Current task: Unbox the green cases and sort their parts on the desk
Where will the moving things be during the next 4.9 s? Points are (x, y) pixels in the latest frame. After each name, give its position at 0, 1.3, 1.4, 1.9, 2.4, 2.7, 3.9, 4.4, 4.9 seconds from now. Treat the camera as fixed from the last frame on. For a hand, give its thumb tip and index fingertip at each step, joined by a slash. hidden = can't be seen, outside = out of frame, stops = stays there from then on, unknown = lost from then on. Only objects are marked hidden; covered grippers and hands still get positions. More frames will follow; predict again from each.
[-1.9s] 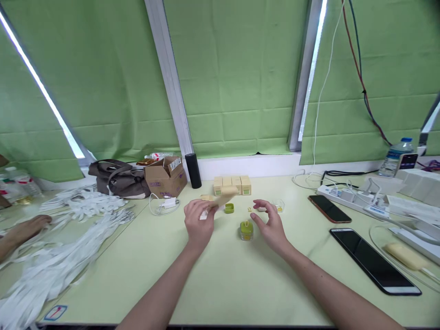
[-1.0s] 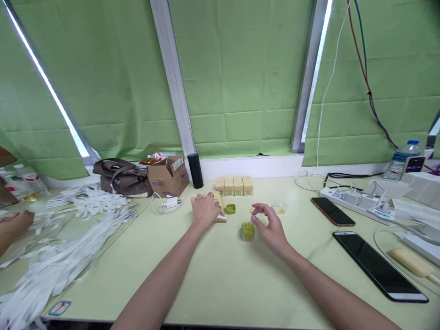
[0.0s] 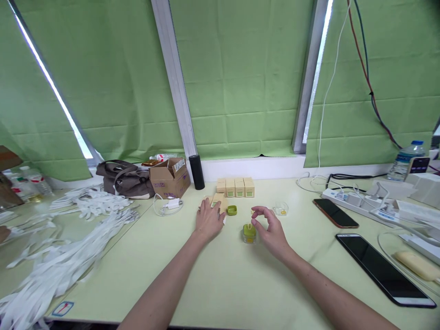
green case lid: (249, 230) (249, 230) (249, 230) (245, 217) (246, 213) (247, 212) (246, 220) (246, 222) (241, 216)
clear plastic case base: (249, 238) (249, 238) (249, 239) (248, 224) (250, 219) (251, 222) (253, 220) (253, 223) (251, 217)
left hand: (223, 213)/(220, 203) (239, 235)/(247, 221) (243, 242)/(249, 224) (248, 225)/(241, 214) (242, 218)/(239, 214) (238, 215)/(239, 213) (239, 223)/(242, 223) (240, 220)/(240, 224) (235, 214)/(230, 218)
right hand: (254, 219)/(253, 211) (254, 245)/(251, 231) (250, 242)/(249, 230) (247, 228)/(249, 212) (251, 221)/(250, 213) (253, 220)/(250, 215) (258, 227)/(252, 219) (247, 232)/(248, 212) (248, 225)/(252, 207)

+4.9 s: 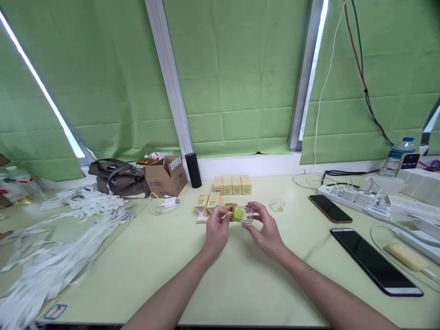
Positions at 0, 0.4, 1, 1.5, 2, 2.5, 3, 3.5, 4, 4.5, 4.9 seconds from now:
green case lid: (237, 214) (225, 206) (224, 209) (224, 209) (224, 210) (225, 210) (229, 214) (239, 210) (242, 213) stops
clear plastic case base: (247, 214) (254, 208) (258, 204) (293, 187) (287, 204) stops
small white insert: hidden (230, 207) (229, 208) (229, 207) (229, 207) (229, 208) (233, 209) (237, 204) (236, 211) (242, 215) (247, 219)
left hand: (231, 211)/(227, 216) (222, 204)/(217, 209) (225, 210)/(219, 209) (224, 211)/(218, 210) (224, 211)/(219, 209) (225, 212)/(222, 209) (234, 213)/(234, 209) (237, 212)/(235, 215) (242, 220)/(238, 207) (242, 219)/(236, 212) (240, 222)/(239, 215)
right hand: (244, 222)/(248, 204) (251, 216)/(256, 202) (265, 201)/(262, 208) (294, 192)/(292, 193) (296, 208)/(289, 209) (287, 201)/(283, 192) (235, 222)/(236, 205) (243, 209)/(240, 206) (245, 213)/(241, 204) (246, 216)/(246, 201) (249, 207)/(246, 207)

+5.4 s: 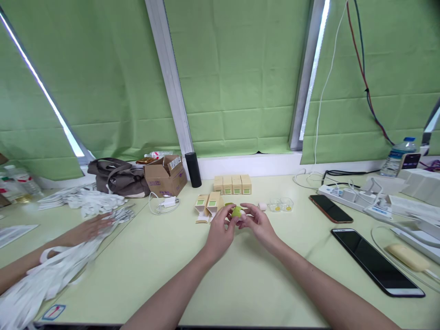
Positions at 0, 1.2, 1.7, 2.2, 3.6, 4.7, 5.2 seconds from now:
green case lid: (236, 213) (236, 216) (234, 216) (236, 216) (230, 207) stops
small white insert: (242, 215) (240, 217) (237, 216) (241, 215) (251, 205) (252, 202) (250, 200)
left hand: (236, 216)/(236, 207) (237, 218)/(239, 211) (235, 218)/(240, 213) (240, 222)/(239, 209) (233, 211)/(227, 203) stops
right hand: (241, 214)/(240, 207) (243, 221)/(235, 212) (245, 222)/(234, 212) (245, 218)/(238, 209) (249, 210)/(252, 193) (258, 206)/(246, 199) (254, 211)/(251, 211)

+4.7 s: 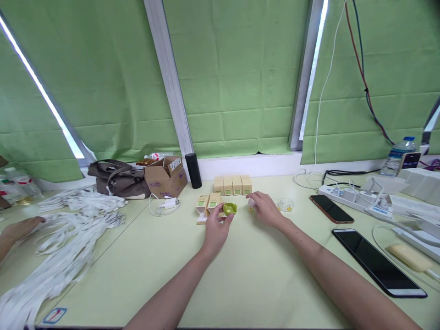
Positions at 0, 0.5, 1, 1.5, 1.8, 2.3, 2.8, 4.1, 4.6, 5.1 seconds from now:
small yellow ring clip: hidden hidden hidden hidden hidden hidden hidden hidden (236, 212) (239, 221)
left hand: (233, 213)/(226, 204) (232, 212)/(226, 204) (232, 213)/(226, 204) (233, 212)/(226, 204) (233, 213)/(226, 204) (233, 212)/(226, 204) (228, 209)/(220, 202) (233, 213)/(225, 202) (240, 220)/(232, 206) (231, 216)/(240, 224)
right hand: (259, 207)/(247, 200) (255, 212)/(251, 212) (249, 210)/(244, 209) (261, 203)/(251, 199) (260, 208)/(251, 199) (263, 211)/(253, 197) (269, 209)/(262, 206) (252, 209)/(247, 194) (241, 220)/(238, 206) (238, 228)/(238, 209)

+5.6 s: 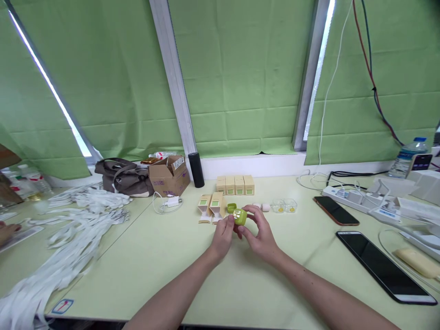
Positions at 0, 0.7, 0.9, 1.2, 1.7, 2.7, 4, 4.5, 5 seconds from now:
small yellow ring clip: (236, 215) (236, 215) (237, 217) (235, 219) (236, 222) (244, 217) stops
left hand: (232, 214)/(242, 230) (237, 217)/(238, 214) (239, 219)/(238, 220) (241, 221)/(236, 224) (243, 221)/(235, 223) (244, 223)/(241, 210) (244, 224)/(243, 212) (245, 224)/(242, 212) (242, 222)/(238, 210)
right hand: (241, 225)/(241, 211) (245, 222)/(244, 208) (246, 223)/(243, 209) (246, 226)/(242, 211) (246, 226)/(241, 210) (250, 223)/(244, 212) (252, 220)/(245, 223) stops

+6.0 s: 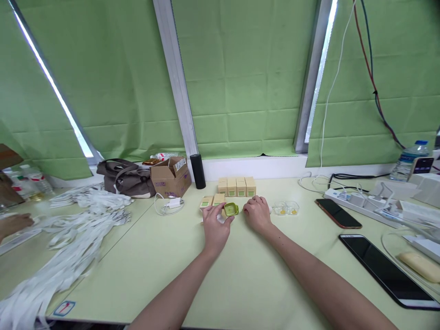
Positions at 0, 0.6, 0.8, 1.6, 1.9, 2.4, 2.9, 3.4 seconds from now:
open tan carton with green label: (219, 200) (219, 200) (219, 200) (215, 205) (214, 204) (206, 204) stops
open tan carton with green label: (206, 204) (206, 204) (206, 204) (199, 202) (198, 204) (196, 208) stops
green case lid: (231, 210) (237, 214) (240, 213) (226, 203) (225, 209) (229, 209) stops
left hand: (230, 217)/(226, 204) (237, 220)/(235, 209) (237, 219)/(235, 205) (214, 214)/(214, 201) (217, 212)/(216, 198) (227, 213)/(231, 204) (229, 211)/(230, 206) (232, 212)/(233, 202)
right hand: (248, 210)/(244, 214) (244, 223)/(236, 208) (245, 220)/(239, 209) (231, 209)/(225, 200) (230, 212)/(225, 205) (241, 212)/(236, 202) (253, 206)/(247, 199) (253, 222)/(248, 221)

